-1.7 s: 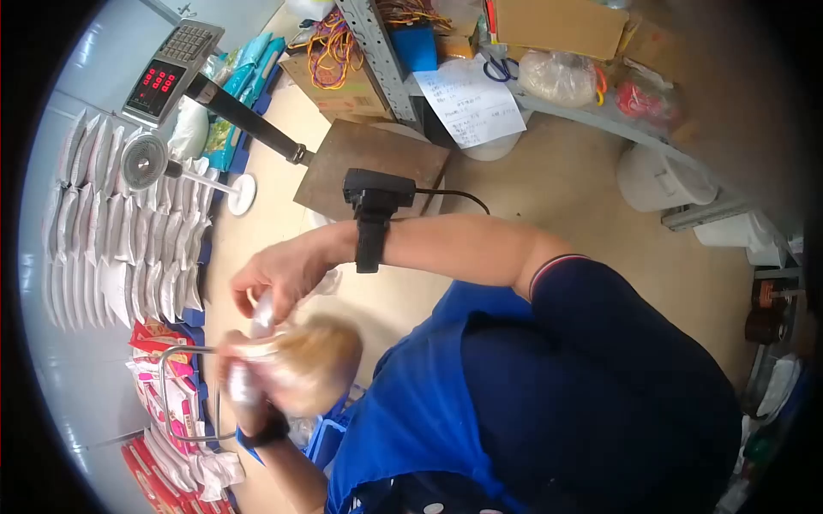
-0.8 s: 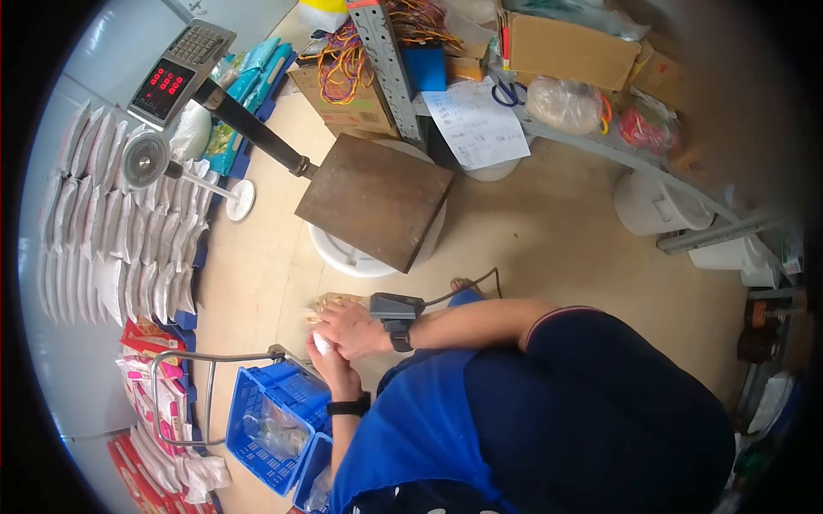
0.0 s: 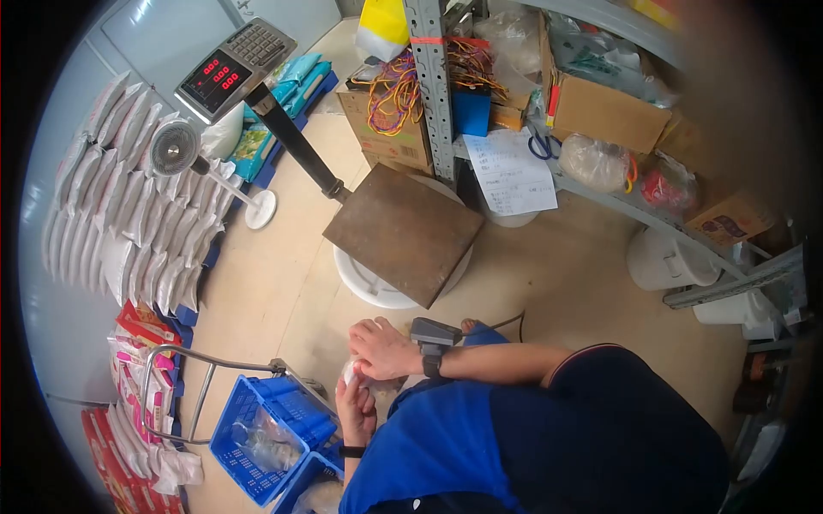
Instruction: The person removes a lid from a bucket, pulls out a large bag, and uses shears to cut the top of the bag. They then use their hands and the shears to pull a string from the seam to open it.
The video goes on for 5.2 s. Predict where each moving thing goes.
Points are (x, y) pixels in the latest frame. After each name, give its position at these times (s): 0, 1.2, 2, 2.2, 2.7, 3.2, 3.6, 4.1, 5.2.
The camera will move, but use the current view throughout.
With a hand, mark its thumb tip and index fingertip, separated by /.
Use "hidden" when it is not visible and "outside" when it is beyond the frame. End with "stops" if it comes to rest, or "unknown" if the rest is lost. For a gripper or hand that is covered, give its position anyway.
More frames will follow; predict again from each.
small clear bag of food: (369, 379) (375, 381) (389, 378) (371, 388) (320, 505) hidden hidden hidden hidden
left hand: (351, 375)/(354, 370) (356, 371)/(362, 369) (380, 379)/(377, 360) (376, 390)/(368, 385) outside/(317, 509) (325, 459)/(332, 457) (427, 385)/(423, 381) (626, 310)/(618, 311) (797, 251)/(791, 237)
right hand: (363, 362)/(360, 351) (378, 372)/(367, 365) (375, 372)/(375, 380) (368, 390)/(370, 391) (377, 387)/(377, 390) (483, 375)/(485, 378) (589, 407)/(588, 412) (664, 431)/(663, 430) (759, 338)/(757, 337)

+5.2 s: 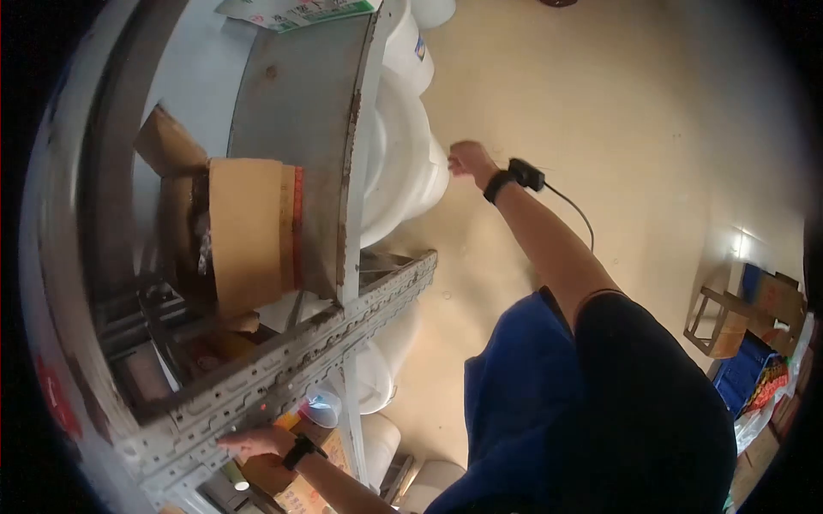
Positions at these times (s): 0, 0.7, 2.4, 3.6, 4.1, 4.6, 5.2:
large white plastic bucket: (422, 182) (425, 187) hidden (478, 447) (473, 487) outside (493, 510)
round white bucket lid: (386, 154) (388, 159) hidden (477, 479) (473, 510) (485, 507) outside
right hand: (448, 148)/(448, 154) (408, 119)/(408, 125) unknown

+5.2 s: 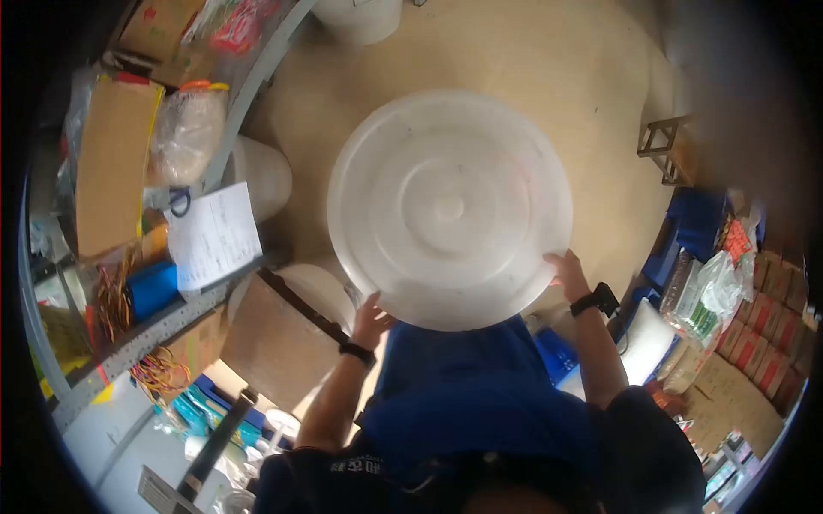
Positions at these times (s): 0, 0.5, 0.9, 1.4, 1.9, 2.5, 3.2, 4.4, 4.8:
large white plastic bucket: (452, 253) (441, 206) (441, 206) (417, 188) (383, 168) stops
round white bucket lid: (450, 208) (582, 96) (622, 176) (554, 111) (618, 114) hidden hidden hidden hidden
left hand: (374, 293)/(383, 292) (379, 283)/(381, 263) (417, 306)/(414, 307) (384, 280)/(383, 283) (387, 324)/(389, 321) (384, 288)/(382, 277) (464, 352)/(465, 345) (371, 233)/(360, 246) (396, 223)/(396, 226)
right hand: (549, 256)/(546, 251) (679, 150)/(671, 138) (666, 173)/(660, 170) (624, 131)/(619, 132) (668, 141)/(658, 123) unknown

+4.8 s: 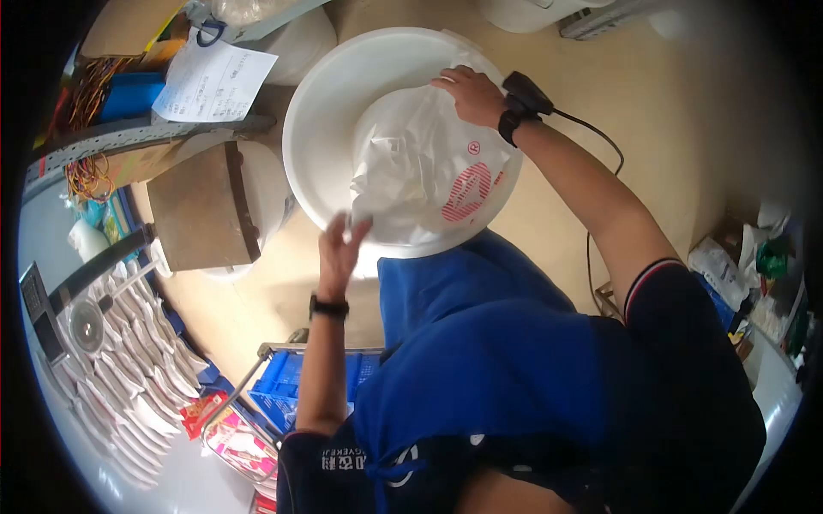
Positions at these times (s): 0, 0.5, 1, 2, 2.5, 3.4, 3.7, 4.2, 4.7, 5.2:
white sack with red logo: (422, 164) (419, 176) (397, 184) (388, 245) (427, 218) (460, 201) (438, 193) (433, 169) (420, 163) (366, 136)
left hand: (363, 224)/(361, 222) (364, 308)/(370, 304) (353, 271)/(362, 268) (401, 307)/(411, 311) (352, 294)/(352, 291) (400, 329)/(398, 314) (388, 288)/(419, 278) (391, 267)/(418, 269) (407, 249)/(422, 259) (291, 190)/(309, 185)
right hand: (461, 100)/(437, 85) (477, 110)/(467, 109) (552, 40)/(556, 41) (426, 321)/(431, 317) (470, 175)/(470, 173) (531, 129)/(534, 148) (505, 118)/(506, 141) (509, 127)/(509, 152) (502, 126)/(512, 142) (402, 43)/(424, 46)

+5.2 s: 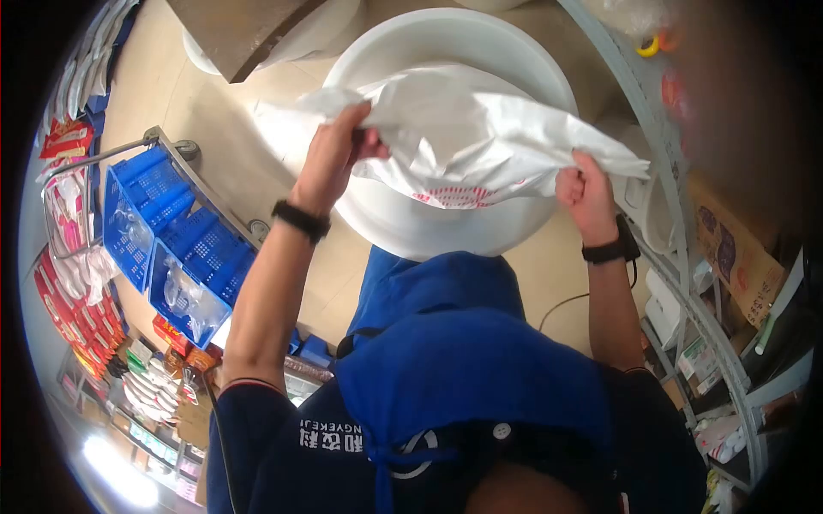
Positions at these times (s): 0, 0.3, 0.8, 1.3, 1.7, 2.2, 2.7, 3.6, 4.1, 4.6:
white sack with red logo: (457, 141) (462, 129) (463, 139) (482, 136) (495, 134) (463, 113) (452, 152) (445, 174) stops
blue-handled shears: hidden hidden hidden hidden hidden hidden hidden outside outside (641, 148)
left hand: (361, 109)/(377, 122) (387, 60)/(398, 78) (403, 56)/(410, 74) unknown
right hand: (576, 153)/(580, 181) (568, 111)/(569, 128) (548, 102)/(544, 116) unknown

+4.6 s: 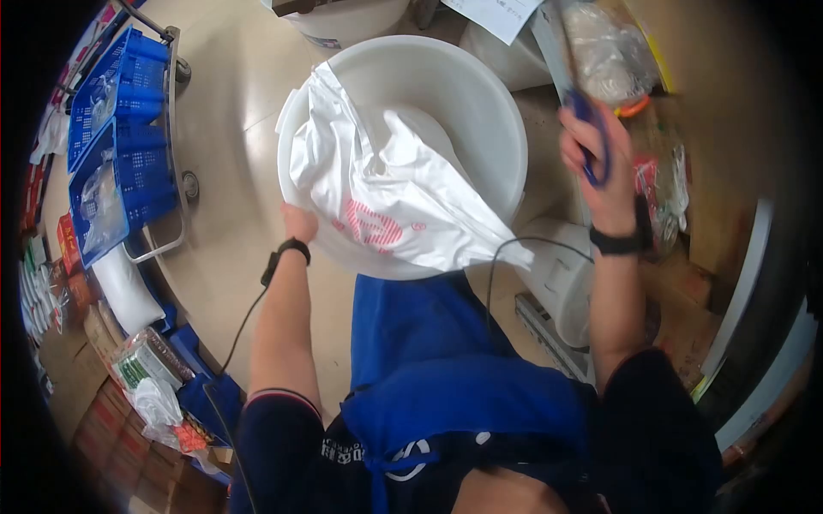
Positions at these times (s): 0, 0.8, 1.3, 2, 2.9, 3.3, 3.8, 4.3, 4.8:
white sack with red logo: (383, 186) (399, 192) (399, 221) (398, 223) (395, 226) (393, 211) (393, 212) (388, 205) (384, 209)
blue-handled shears: (581, 116) (593, 358) (490, 319) (507, 304) (483, 299) (482, 302) (527, 212) outside outside
left hand: (309, 210)/(292, 199) (519, 268)/(512, 272) (466, 335)/(462, 336) (465, 318)/(454, 312) (363, 282)/(365, 278) (465, 326)/(458, 311) (473, 326)/(469, 315) (463, 322)/(459, 306) (461, 323)/(457, 303)
right hand: (583, 118)/(571, 98) (579, 346)/(581, 341) (487, 327)/(488, 313) (493, 319)/(496, 307) (476, 312)/(479, 303) (473, 315)/(476, 307) (517, 220)/(515, 220) outside outside

